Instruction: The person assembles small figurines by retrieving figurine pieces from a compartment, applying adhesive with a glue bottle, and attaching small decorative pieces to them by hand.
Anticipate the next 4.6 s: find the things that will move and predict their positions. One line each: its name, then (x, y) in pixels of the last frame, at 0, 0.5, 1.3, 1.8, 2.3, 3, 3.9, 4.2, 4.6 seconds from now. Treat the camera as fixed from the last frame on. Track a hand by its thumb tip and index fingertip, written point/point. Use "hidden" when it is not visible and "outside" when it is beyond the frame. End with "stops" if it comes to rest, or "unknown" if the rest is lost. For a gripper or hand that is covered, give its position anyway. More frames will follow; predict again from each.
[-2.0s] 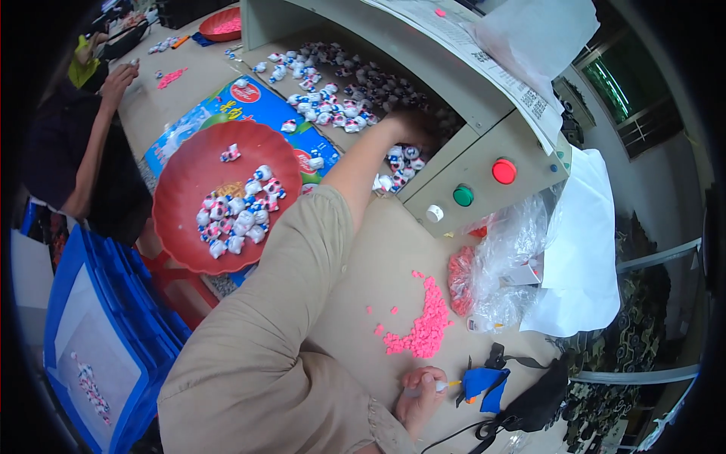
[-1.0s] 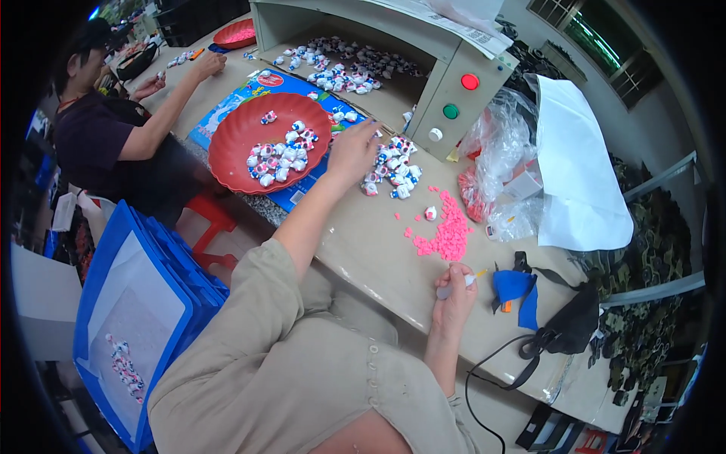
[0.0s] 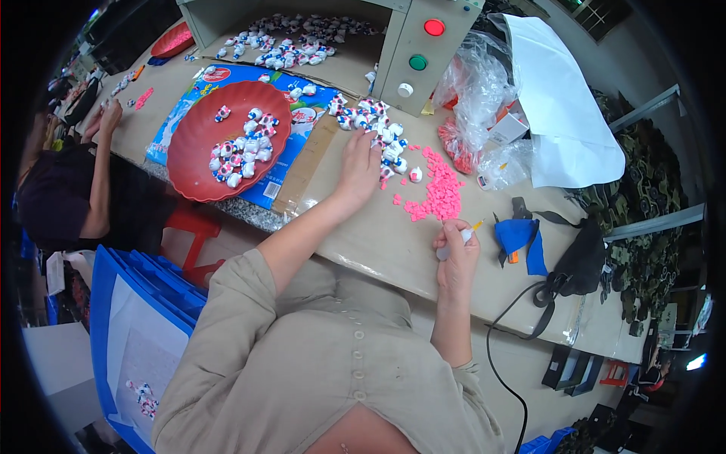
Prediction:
glue bottle with yellow nozzle: (456, 242) (457, 243) (458, 246) (454, 238) (452, 226) (446, 227) stops
small white, blue and pink figurine: (415, 175) (415, 175) (370, 128) (206, 139) stops
small white, blue and pink figurine: hidden hidden (368, 168) (368, 168) (377, 189) (395, 207) stops
left hand: (378, 150)/(374, 135) (384, 181)/(395, 163) (373, 140)/(361, 123) (349, 165)/(335, 155) (383, 202)/(387, 182) (397, 217)/(397, 201) stops

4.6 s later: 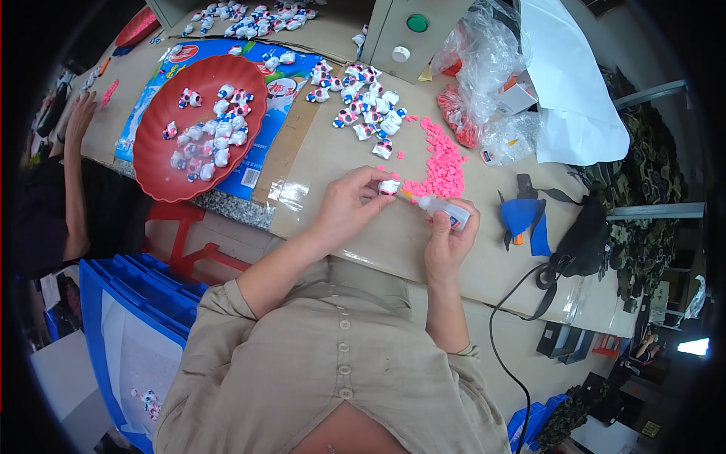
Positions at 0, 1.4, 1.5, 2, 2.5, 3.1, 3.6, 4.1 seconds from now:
glue bottle with yellow nozzle: (446, 211) (472, 209) (470, 209) (444, 207) (466, 209) (446, 213) (442, 209) (435, 212)
small white, blue and pink figurine: (389, 186) (398, 186) (405, 188) (397, 182) (403, 188) (407, 198) (403, 196) (400, 196)
tiny pink decorative piece: hidden hidden hidden hidden (437, 195) (414, 203) (410, 199) (405, 201)
left hand: (392, 200)/(392, 179) (401, 201)/(402, 180) (406, 202)/(407, 182) (400, 198)/(405, 172) (403, 202)/(409, 181) (403, 209)/(413, 189) (405, 205)/(413, 188) (402, 200)/(409, 188)
right hand: (440, 213)/(452, 203) (462, 213)/(479, 200) (459, 213)/(474, 198) (433, 206)/(433, 197) (439, 202)/(441, 196) (420, 200)/(422, 197) (417, 197)/(416, 197) (411, 205)/(412, 198)

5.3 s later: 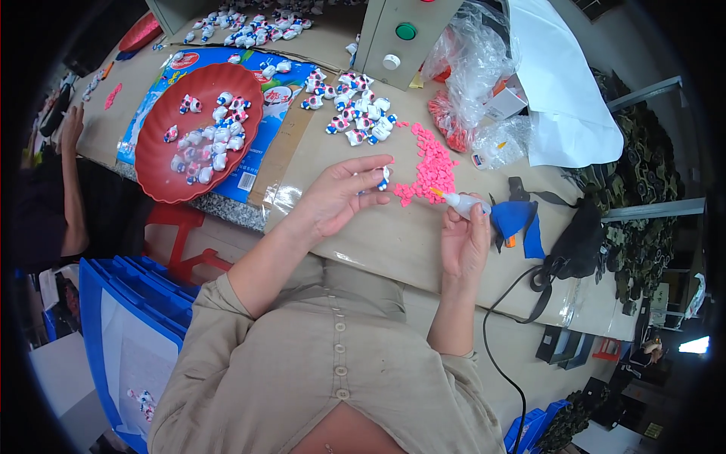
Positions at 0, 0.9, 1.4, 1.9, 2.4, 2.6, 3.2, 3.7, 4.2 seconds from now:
glue bottle with yellow nozzle: (466, 204) (440, 214) (437, 217) (439, 217) (445, 217) (479, 213) (463, 211) (478, 208) (471, 213)
small white, blue and pink figurine: hidden (363, 203) (364, 203) (363, 202) (364, 203) (362, 202) (376, 213) stops
small white, blue and pink figurine: (383, 178) (387, 194) (386, 194) (384, 193) (386, 194) (385, 192) (400, 206) stops
tiny pink decorative piece: hidden (360, 206) (361, 206) (359, 205) (361, 207) (358, 205) (372, 215) stops
left hand: (381, 178)/(390, 161) (389, 207)/(390, 187) (387, 208)/(388, 187) (387, 206)/(386, 185) (388, 208)/(387, 187) (387, 207)/(387, 186) (403, 220)/(405, 198) stops
right hand: (482, 208)/(474, 195) (437, 217)/(445, 208) (432, 221)/(444, 210) (435, 220)/(445, 211) (441, 219)/(450, 211) (478, 217)/(482, 205) (452, 209)/(454, 202) (465, 210)/(468, 209) (451, 215)/(455, 211)

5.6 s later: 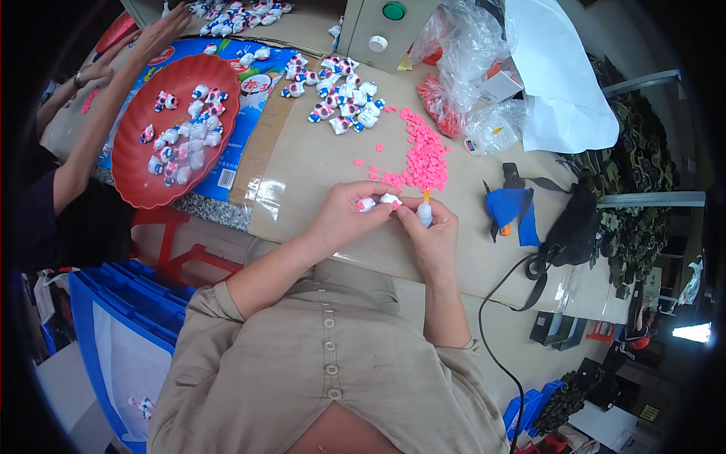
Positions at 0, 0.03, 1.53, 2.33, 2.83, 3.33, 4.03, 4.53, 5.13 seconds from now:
glue bottle with yellow nozzle: (424, 213) (424, 213) (432, 210) (447, 205) (445, 203) (433, 208) stops
small white, blue and pink figurine: (390, 201) (390, 200) (195, 115) hidden hidden hidden hidden hidden hidden
small white, blue and pink figurine: (339, 125) (339, 125) (339, 125) (347, 130) (377, 179) stops
left hand: (392, 205)/(398, 195) (391, 205)/(398, 196) (215, 119)/(202, 107) (354, 138)/(361, 124) (384, 191)/(384, 167) (382, 197)/(379, 175) stops
right hand: (402, 210)/(402, 203) (402, 210)/(401, 203) (445, 204)/(435, 192) (458, 206)/(457, 194) (453, 203)/(450, 190) (432, 211)/(439, 199) (424, 213)/(435, 201) stops

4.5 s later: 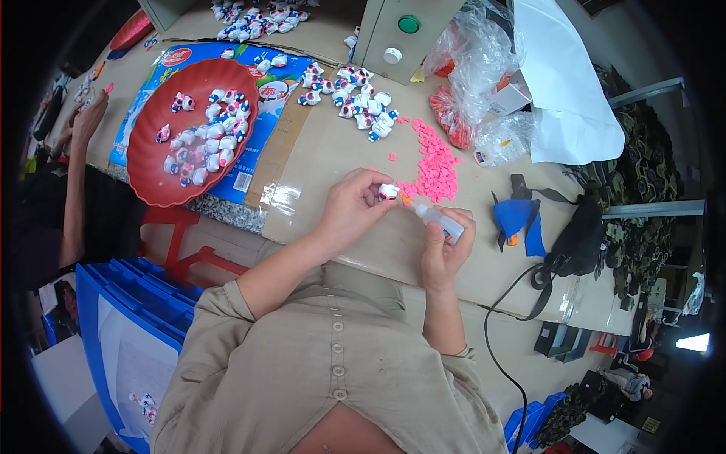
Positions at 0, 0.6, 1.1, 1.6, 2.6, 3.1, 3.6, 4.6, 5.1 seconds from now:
glue bottle with yellow nozzle: (440, 221) (440, 222) (463, 210) (461, 211) (435, 222) (432, 220) (424, 221) (449, 207) (449, 205)
small white, blue and pink figurine: (388, 191) (388, 191) (383, 188) (383, 191) (395, 207) (394, 209) (390, 204) (366, 198) (354, 195)
small white, blue and pink figurine: (378, 132) (378, 132) (378, 132) (378, 132) (378, 132) (378, 132) (378, 132) (372, 146) (373, 192)
left hand: (392, 205)/(392, 183) (393, 205)/(390, 185) (393, 201)/(388, 182) (386, 206)/(387, 183) (393, 218)/(401, 198) (390, 219)/(400, 203) (393, 208)/(398, 200) (369, 153)/(375, 143) (384, 199)/(391, 181)
right hand: (433, 225)/(447, 213) (433, 223)/(446, 214) (456, 215)/(468, 199) (446, 210)/(451, 202) (410, 213)/(413, 208) (406, 213)/(407, 207) (401, 213)/(401, 208) (459, 209)/(458, 194) (460, 206)/(456, 194)

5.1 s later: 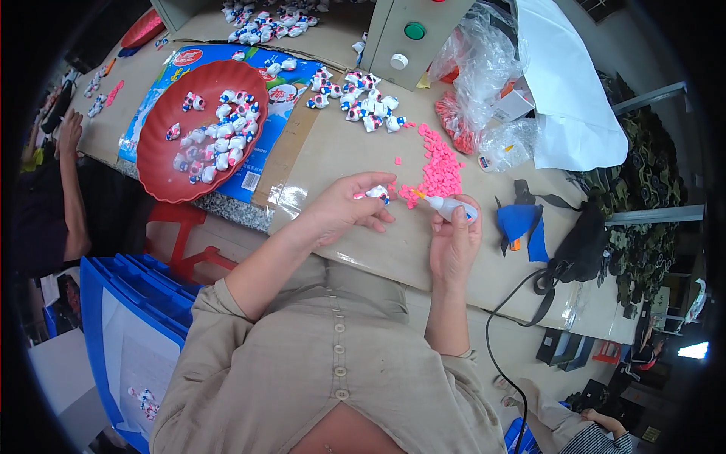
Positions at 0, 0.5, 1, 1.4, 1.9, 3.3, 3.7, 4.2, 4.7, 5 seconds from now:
glue bottle with yellow nozzle: (453, 209) (451, 215) (445, 216) (444, 216) (442, 220) (453, 217) (430, 209) (448, 221) (439, 225) (438, 225)
small white, blue and pink figurine: (360, 197) (368, 200) (367, 203) (368, 203) (368, 202) (359, 196) (359, 194) (376, 208) (377, 215) (376, 215)
small white, blue and pink figurine: (379, 194) (390, 195) (390, 196) (390, 197) (390, 195) (384, 187) (382, 186) (400, 201) (402, 211) (402, 213)
tiny pink decorative piece: hidden (364, 204) (363, 206) (365, 206) (364, 205) (357, 194) (356, 193) (373, 206) (376, 213) (375, 213)
tiny pink decorative piece: hidden hidden hidden hidden hidden hidden hidden (420, 211) (408, 223) (406, 220)
left hand: (390, 202)/(397, 184) (393, 207)/(397, 190) (388, 208)/(396, 188) (389, 209)/(396, 189) (391, 206)/(394, 192) (385, 199)/(389, 183) (384, 198)/(388, 180) (399, 210)/(406, 195) (400, 219)/(409, 205) (399, 224)/(411, 207)
right hand: (464, 210)/(460, 198) (460, 216)/(459, 207) (447, 220)/(455, 209) (445, 219)/(453, 209) (438, 224)/(453, 213) (434, 217)/(440, 202) (419, 208)/(419, 201) (426, 210)/(426, 208) (414, 220)/(418, 214) (412, 222)/(415, 213)

